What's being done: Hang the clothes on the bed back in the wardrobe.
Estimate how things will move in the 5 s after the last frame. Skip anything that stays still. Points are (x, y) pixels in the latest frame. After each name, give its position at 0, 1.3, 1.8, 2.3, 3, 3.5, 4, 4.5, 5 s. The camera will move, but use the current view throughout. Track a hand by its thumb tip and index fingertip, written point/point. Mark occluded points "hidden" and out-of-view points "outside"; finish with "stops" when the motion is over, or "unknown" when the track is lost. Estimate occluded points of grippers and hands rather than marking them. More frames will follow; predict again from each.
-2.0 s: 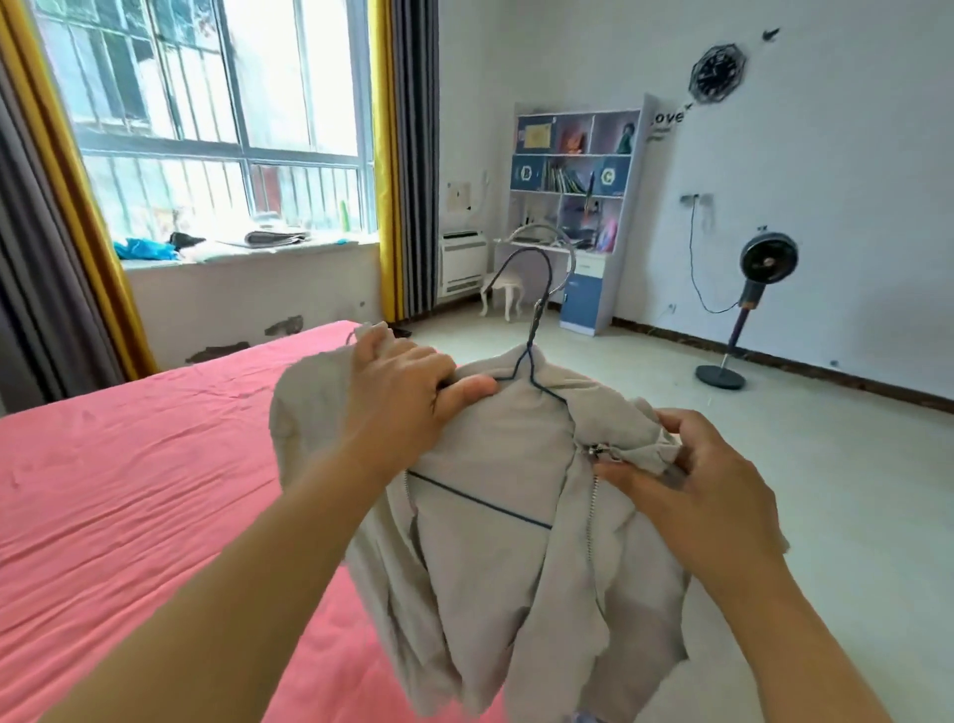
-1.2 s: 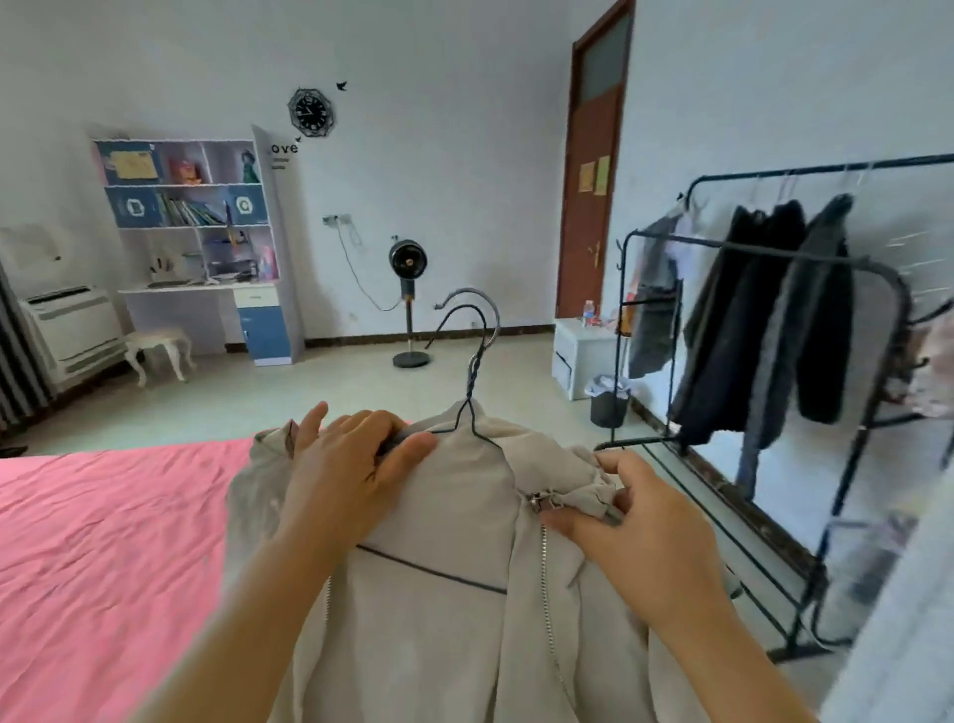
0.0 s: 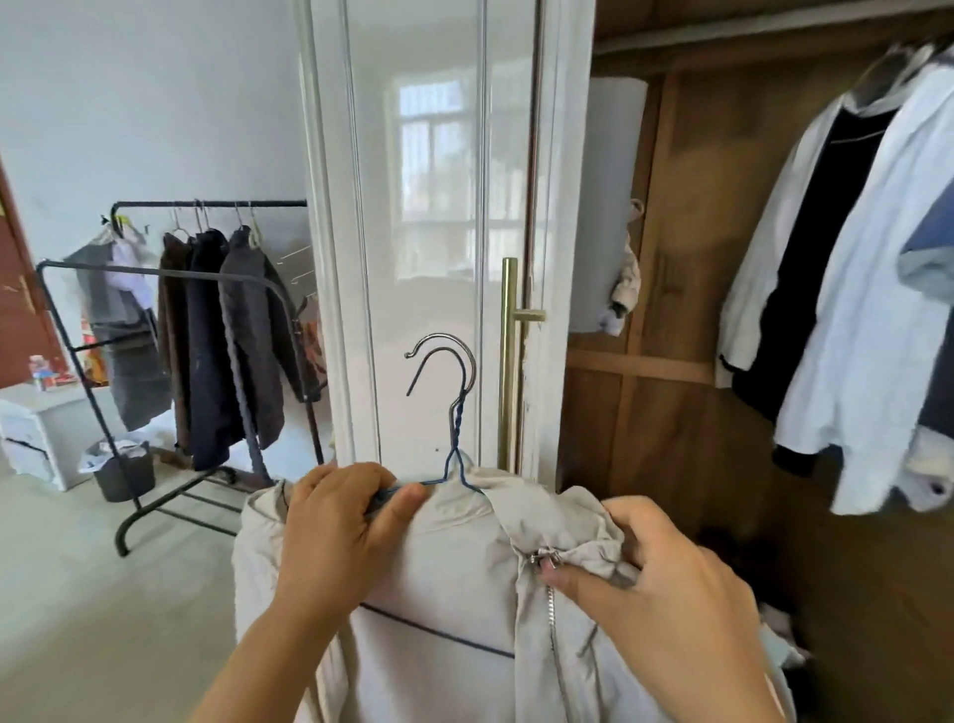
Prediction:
light grey zip jackets on wire hangers: (477, 611) outside (865, 377) (827, 287) (842, 173) (872, 146) (871, 138) (861, 139) (861, 150)
left hand: (414, 481)/(385, 514) outside (887, 257)/(888, 276) (827, 169)/(844, 172) (847, 55)/(863, 53) (870, 10)/(887, 4) (871, 1)/(882, 10) (854, 29)/(844, 26) (840, 34)/(841, 36)
right hand: (533, 552)/(586, 511) outside (938, 346)/(953, 351) (881, 242)/(878, 223) (874, 119)/(887, 96) (903, 71)/(922, 49) (908, 65)/(921, 57) (890, 94)/(908, 82) (897, 94)/(899, 96)

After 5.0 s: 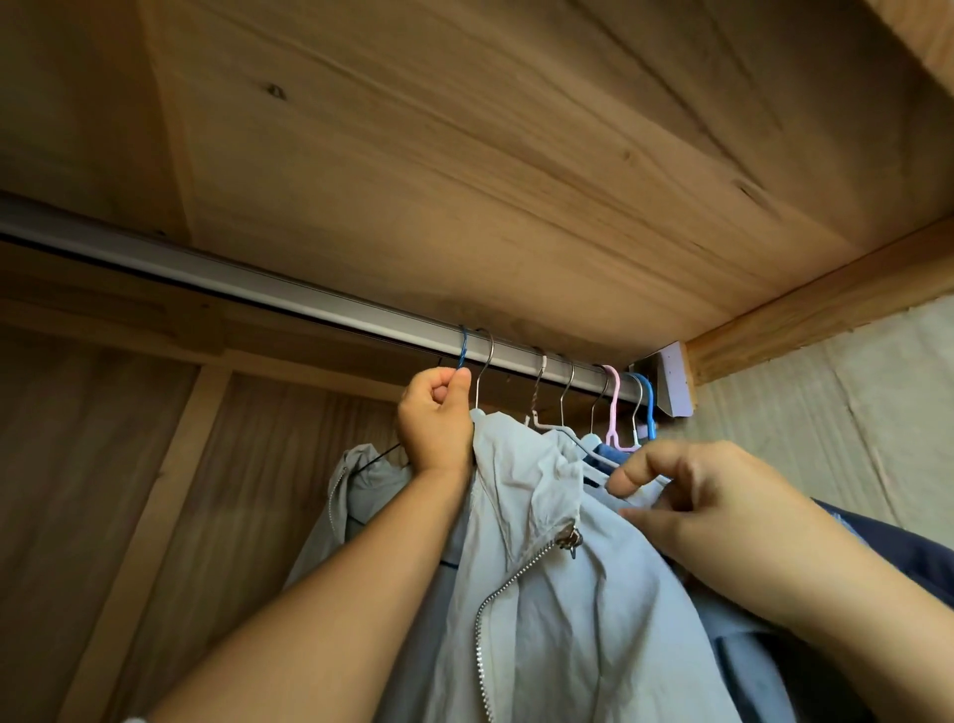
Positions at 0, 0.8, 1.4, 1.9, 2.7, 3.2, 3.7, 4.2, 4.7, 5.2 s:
light grey zip jackets on wire hangers: (522, 581) (558, 608) (553, 663) outside hidden hidden hidden hidden hidden hidden
left hand: (459, 371)/(460, 375) (477, 374)/(477, 384) (472, 395)/(468, 391) outside unknown
right hand: (600, 497)/(609, 503) (639, 465)/(634, 484) (661, 547)/(673, 475) unknown

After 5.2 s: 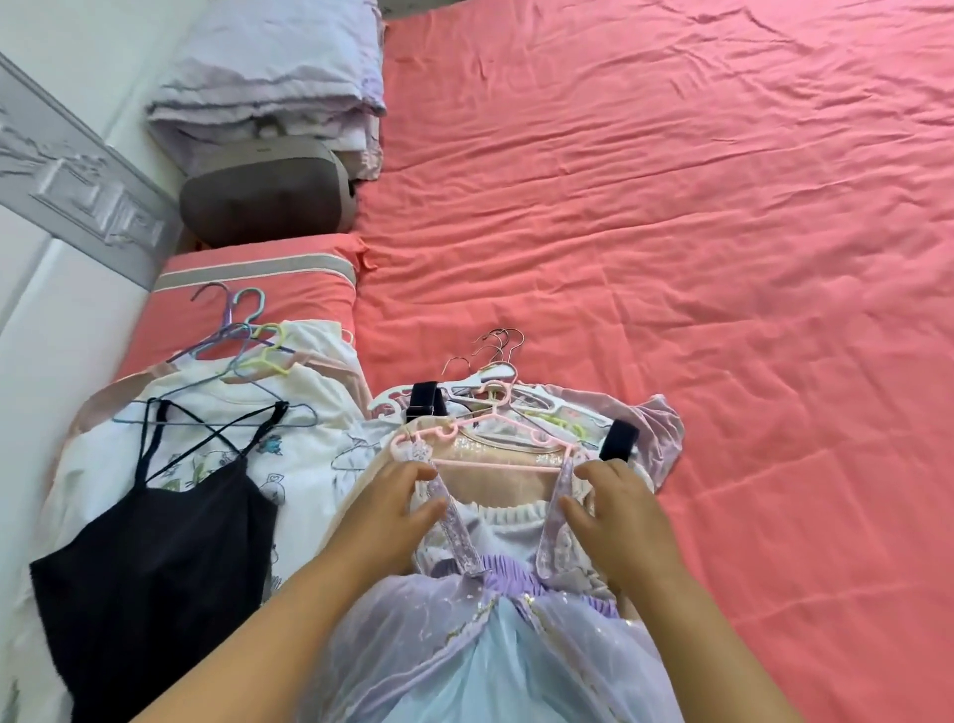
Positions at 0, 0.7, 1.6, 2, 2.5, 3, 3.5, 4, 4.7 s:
blue-lilac dress and beige top on pink hangers: (499, 619) (495, 574) (510, 609) outside outside hidden hidden hidden hidden
left hand: (446, 492)/(442, 466) (465, 427)/(466, 416) (457, 466)/(449, 455) (381, 632)/(368, 590) unknown
right hand: (562, 487)/(573, 464) (534, 440)/(540, 432) (572, 499)/(596, 502) outside unknown

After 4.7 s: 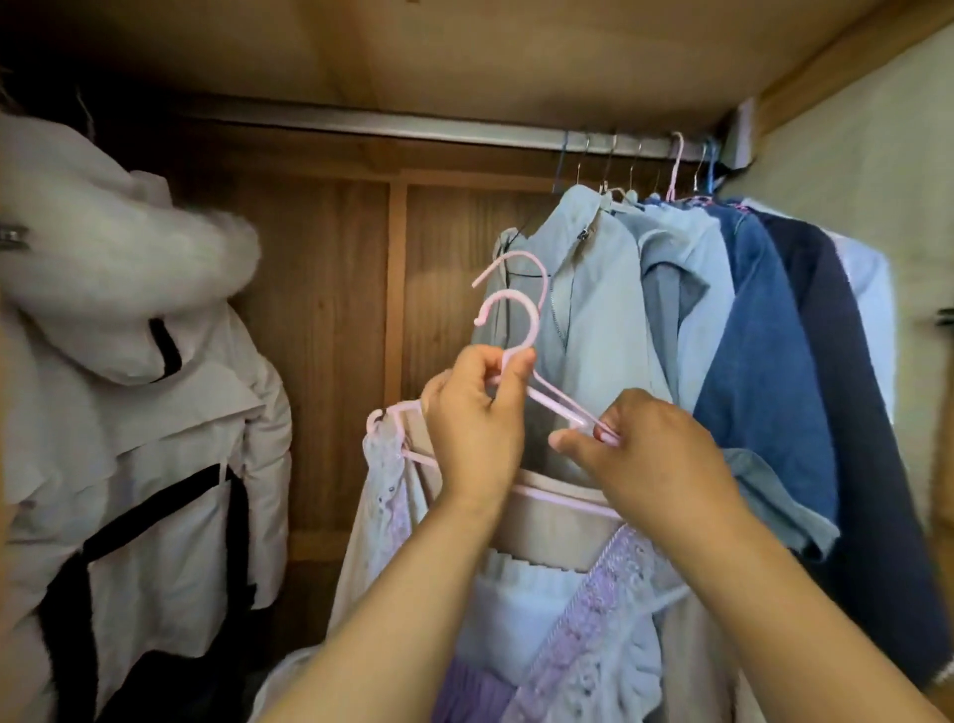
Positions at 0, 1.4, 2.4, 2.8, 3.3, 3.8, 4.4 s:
blue-lilac dress and beige top on pink hangers: (529, 626) (533, 285) (531, 268) (525, 266) (515, 272) (519, 277) (525, 280)
left hand: (519, 343)/(511, 362) (538, 128)/(533, 159) (535, 117)/(528, 121) (527, 136)/(517, 138) (518, 124)/(531, 86) (535, 131)/(537, 100) (539, 134)/(537, 108)
right hand: (549, 422)/(605, 438) (562, 186)/(568, 177) (552, 162)/(561, 155) (544, 145)/(555, 147) (533, 152)/(540, 155) (568, 195)/(563, 198) (574, 215)/(582, 188)

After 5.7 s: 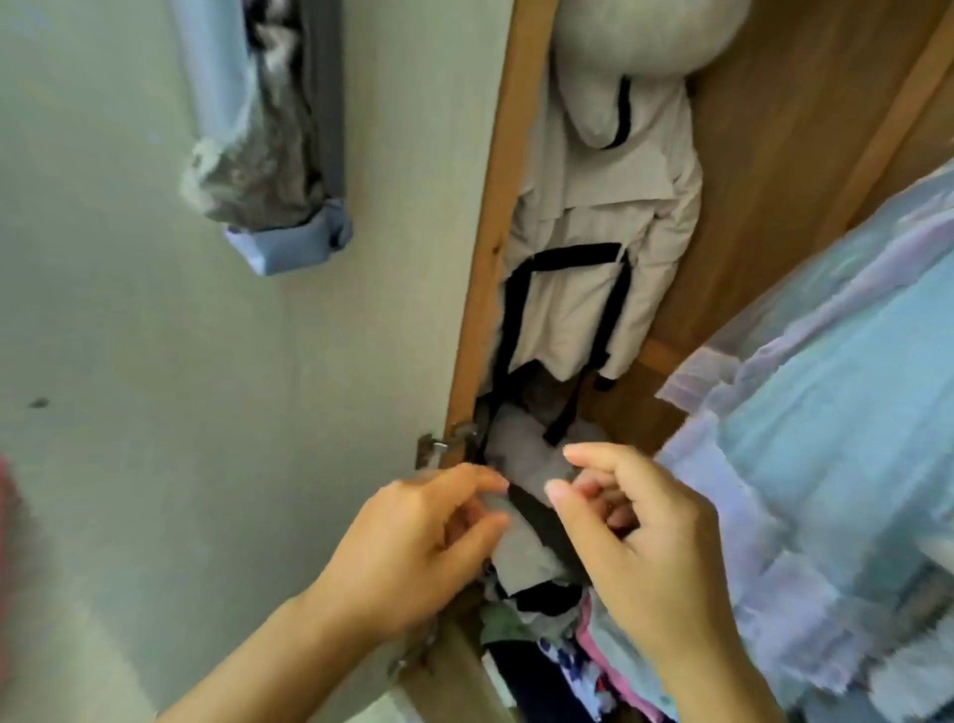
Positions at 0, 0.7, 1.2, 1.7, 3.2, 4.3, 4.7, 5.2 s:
left hand: (509, 524)/(515, 478) outside unknown
right hand: (556, 484)/(553, 456) outside unknown

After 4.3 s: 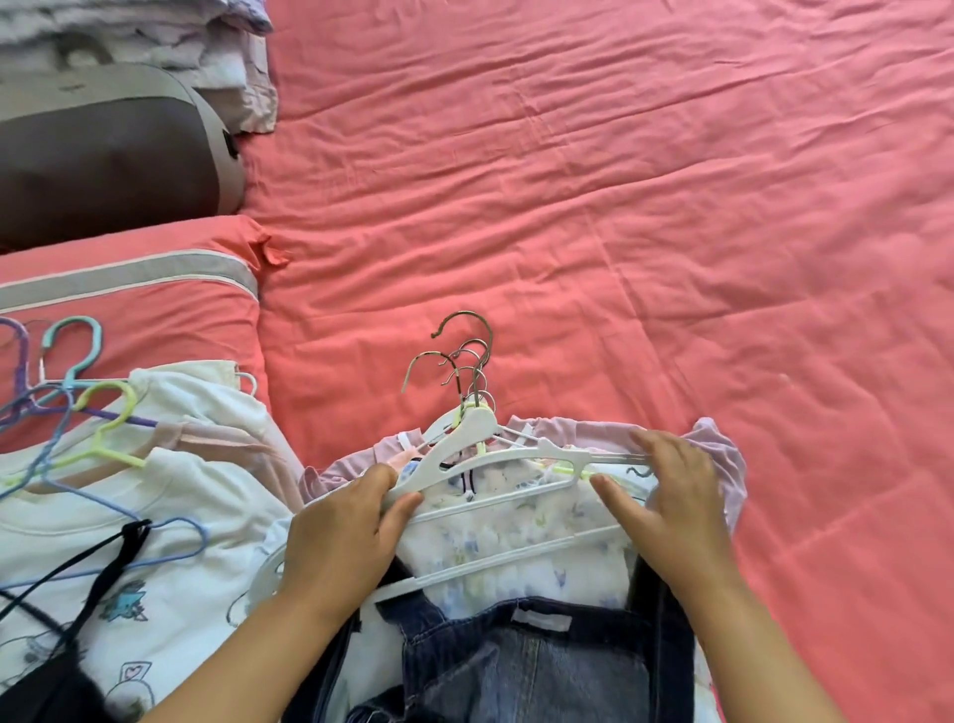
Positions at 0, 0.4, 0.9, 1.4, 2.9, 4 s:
dark denim overalls on white hanger: (529, 671) (526, 681) (506, 667) (511, 662) outside hidden
left hand: (424, 494)/(389, 508) (415, 527)/(391, 521) (412, 472)/(407, 452) (413, 460)/(418, 423) unknown
right hand: (593, 472)/(623, 434) (671, 532)/(756, 458) (667, 549)/(700, 490) (703, 535)/(710, 483) unknown

